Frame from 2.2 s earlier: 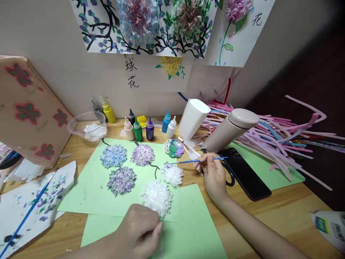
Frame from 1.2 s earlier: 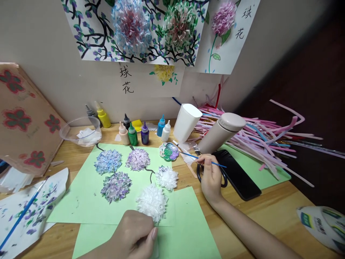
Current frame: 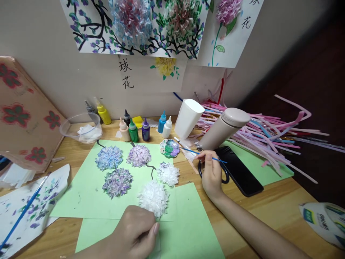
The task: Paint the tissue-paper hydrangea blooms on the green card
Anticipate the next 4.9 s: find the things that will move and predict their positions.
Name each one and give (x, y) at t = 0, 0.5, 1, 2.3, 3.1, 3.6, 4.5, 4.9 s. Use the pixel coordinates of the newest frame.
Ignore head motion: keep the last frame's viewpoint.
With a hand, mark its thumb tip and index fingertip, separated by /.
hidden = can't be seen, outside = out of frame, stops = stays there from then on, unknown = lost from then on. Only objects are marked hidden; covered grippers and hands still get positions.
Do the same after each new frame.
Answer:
thin blue paintbrush: (202, 155) (200, 155) (199, 158) (201, 160) (201, 157) (192, 167) (194, 177) (192, 177)
right hand: (209, 155)/(198, 158) (207, 155)/(197, 159) (204, 159)/(196, 164) (205, 159)/(198, 161) (208, 157)/(199, 159) (201, 168)/(192, 169) (197, 178)/(189, 179) (196, 178)/(187, 180)

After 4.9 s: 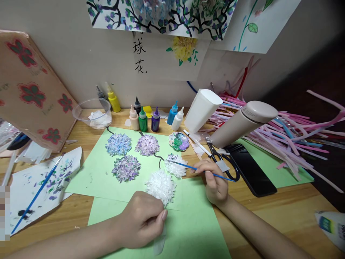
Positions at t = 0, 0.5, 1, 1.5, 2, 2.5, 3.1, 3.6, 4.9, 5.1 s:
thin blue paintbrush: (202, 170) (201, 176) (198, 180) (198, 177) (201, 171) (208, 169) (217, 157) (213, 155) (209, 157) (214, 158)
right hand: (206, 172)/(197, 173) (206, 178)/(196, 178) (202, 185)/(191, 184) (202, 180)/(192, 181) (208, 172)/(198, 173) (214, 170)/(204, 170) (224, 156)/(212, 160) (219, 154)/(208, 158) (216, 156)/(207, 161) (220, 160)/(209, 162)

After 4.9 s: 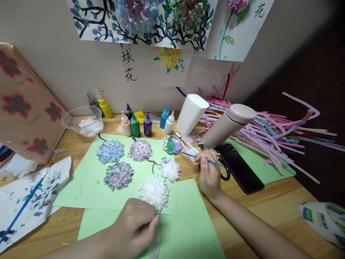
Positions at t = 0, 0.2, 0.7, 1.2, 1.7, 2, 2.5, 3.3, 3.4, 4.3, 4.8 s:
thin blue paintbrush: (199, 159) (204, 159) (191, 158) (192, 160) (193, 159) (194, 145) (172, 151) (174, 148) (172, 149) (191, 137) (186, 135)
right hand: (206, 158)/(198, 163) (209, 161)/(200, 164) (202, 156)/(195, 158) (200, 158)/(194, 160) (205, 157)/(196, 161) (204, 137)/(193, 147) (176, 140)/(171, 154) (177, 138)/(172, 151) (175, 140)/(171, 153) (195, 129)/(187, 142) (186, 127)/(184, 139)

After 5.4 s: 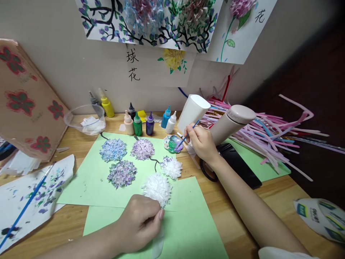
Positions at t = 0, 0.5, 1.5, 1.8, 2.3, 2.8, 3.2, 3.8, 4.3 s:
thin blue paintbrush: (187, 135) (181, 141) (178, 144) (173, 147) (188, 135) stops
right hand: (187, 127)/(186, 138) (186, 130)/(180, 143) (179, 135)/(176, 147) (176, 138)/(174, 150) (190, 125)/(187, 137) (186, 127)/(186, 138) stops

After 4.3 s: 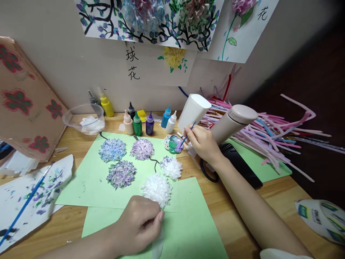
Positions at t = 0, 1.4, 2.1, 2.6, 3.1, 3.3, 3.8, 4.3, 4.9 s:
thin blue paintbrush: (187, 135) (182, 146) (183, 146) (180, 147) (183, 145) (183, 146) (190, 135) stops
right hand: (186, 128)/(186, 138) (180, 136)/(180, 149) (180, 138)/(180, 151) (178, 141)/(180, 155) (182, 137)/(182, 151) (182, 137)/(182, 152) (190, 126)/(189, 137) (187, 127)/(186, 137) (187, 128)/(186, 138)

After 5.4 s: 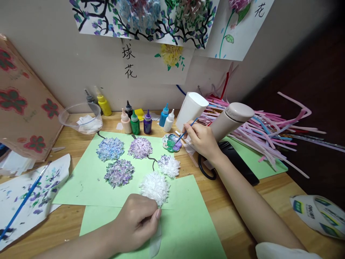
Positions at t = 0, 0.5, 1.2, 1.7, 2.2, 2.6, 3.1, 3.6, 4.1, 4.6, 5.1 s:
thin blue paintbrush: (186, 132) (190, 131) (182, 142) (193, 130) (186, 133) (186, 134) (181, 144) (179, 144) (182, 143) (190, 131) (187, 133)
right hand: (184, 125)/(183, 135) (189, 121)/(187, 132) (179, 132)/(179, 145) (192, 121)/(190, 133) (184, 125)/(185, 135) (186, 124)/(186, 135) (179, 133)/(179, 147) (177, 135)/(179, 148) (179, 134)/(180, 147) (189, 123)/(189, 134) (186, 124)/(187, 135)

